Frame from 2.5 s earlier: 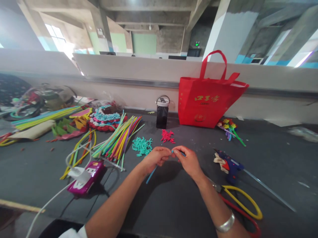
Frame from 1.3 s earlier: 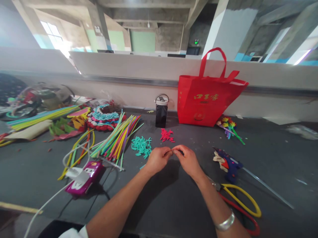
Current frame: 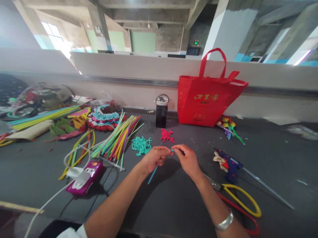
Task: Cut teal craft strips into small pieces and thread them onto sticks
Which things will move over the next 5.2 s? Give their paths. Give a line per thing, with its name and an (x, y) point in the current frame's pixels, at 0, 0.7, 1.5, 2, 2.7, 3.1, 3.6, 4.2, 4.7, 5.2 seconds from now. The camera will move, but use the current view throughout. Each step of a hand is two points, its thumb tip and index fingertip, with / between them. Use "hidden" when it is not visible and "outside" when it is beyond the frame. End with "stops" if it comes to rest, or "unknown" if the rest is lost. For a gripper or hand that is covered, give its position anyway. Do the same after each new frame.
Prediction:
blue craft strip: (172, 151) (173, 151) (173, 150) (173, 152) (175, 151) (177, 151) (179, 152) (179, 153) (179, 153) (177, 151)
left hand: (172, 151)/(171, 154) (174, 152)/(173, 155) (176, 152)/(175, 153) (176, 154)/(174, 157) (175, 152)/(174, 154) (177, 152)/(177, 156) (178, 154)/(180, 156) (178, 156)/(181, 159) (178, 154)/(179, 159) (175, 151)/(176, 155)
right hand: (176, 149)/(171, 150) (176, 148)/(172, 149) (177, 150)/(174, 150) (176, 152)/(173, 153) (177, 150)/(175, 151) (178, 149)/(176, 150) (180, 150)/(179, 152) (181, 151)/(180, 155) (182, 151)/(180, 155) (182, 152)/(179, 152)

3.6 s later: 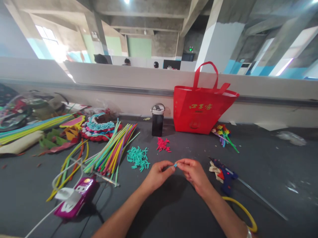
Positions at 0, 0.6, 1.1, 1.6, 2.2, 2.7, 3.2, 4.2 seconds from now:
left hand: (175, 168)/(177, 169) (175, 170)/(178, 173) (175, 168)/(177, 172) (172, 165)/(173, 168) (170, 165)/(172, 169) (171, 175)/(174, 178) (174, 166)/(175, 170) (176, 170)/(176, 175)
right hand: (177, 164)/(176, 165) (178, 165)/(177, 168) (179, 165)/(177, 168) (179, 166)/(176, 166) (176, 172)/(174, 175) (178, 172)/(176, 175) (177, 169)/(175, 174) (179, 165)/(177, 168)

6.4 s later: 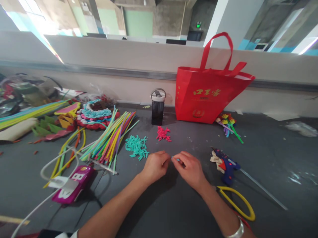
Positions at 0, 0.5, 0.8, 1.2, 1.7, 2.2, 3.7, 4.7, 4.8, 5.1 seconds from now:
blue craft strip: (175, 159) (173, 156) (171, 155) (170, 157) (175, 160) (171, 154) (177, 161) (173, 155) (173, 156) (174, 158)
left hand: (167, 160)/(171, 165) (173, 158)/(174, 161) (169, 156)/(171, 158) (165, 159)/(170, 162) (172, 162)/(175, 166) (169, 156)/(171, 158) (175, 162)/(177, 166) (170, 157)/(173, 157) (170, 157)/(174, 157) (171, 159)/(176, 159)
right hand: (175, 159)/(174, 162) (175, 156)/(175, 161) (172, 161)/(171, 165) (173, 162)/(171, 165) (176, 157)/(176, 159) (172, 161)/(171, 166) (177, 159)/(180, 163) (176, 155)/(176, 155) (176, 155)/(176, 157) (174, 157)/(175, 161)

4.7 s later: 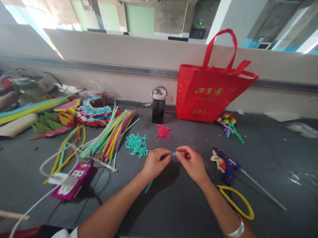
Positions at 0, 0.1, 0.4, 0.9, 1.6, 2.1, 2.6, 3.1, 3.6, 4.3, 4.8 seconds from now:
blue craft strip: (173, 154) (173, 155) (174, 157) (173, 161) (171, 161) (174, 161) (171, 162) (172, 160) (171, 160) (171, 164) (170, 159)
left hand: (170, 156)/(173, 156) (170, 156)/(174, 156) (171, 158)/(176, 158) (169, 163)/(173, 163) (173, 161)/(169, 163) (170, 163)/(173, 165) (171, 163)/(170, 165) (169, 162)/(172, 162) (168, 162)/(170, 163) (170, 165)/(167, 164) (171, 159)/(168, 161)
right hand: (176, 153)/(176, 153) (176, 154)/(176, 156) (174, 155)/(175, 159) (172, 161)/(176, 164) (172, 161)/(173, 162) (175, 156)/(177, 165) (171, 158)/(175, 165) (173, 155)/(176, 163) (172, 156)/(176, 164) (172, 159)/(174, 164) (173, 156)/(175, 164)

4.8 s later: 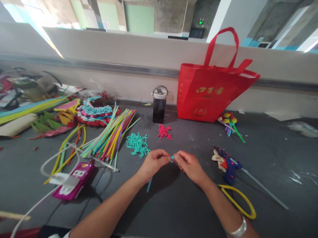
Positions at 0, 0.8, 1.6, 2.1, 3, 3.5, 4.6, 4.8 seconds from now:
left hand: (173, 158)/(170, 161) (170, 163)/(166, 163) (172, 159)/(172, 162) (169, 160)/(172, 162) (169, 162)/(168, 161) stops

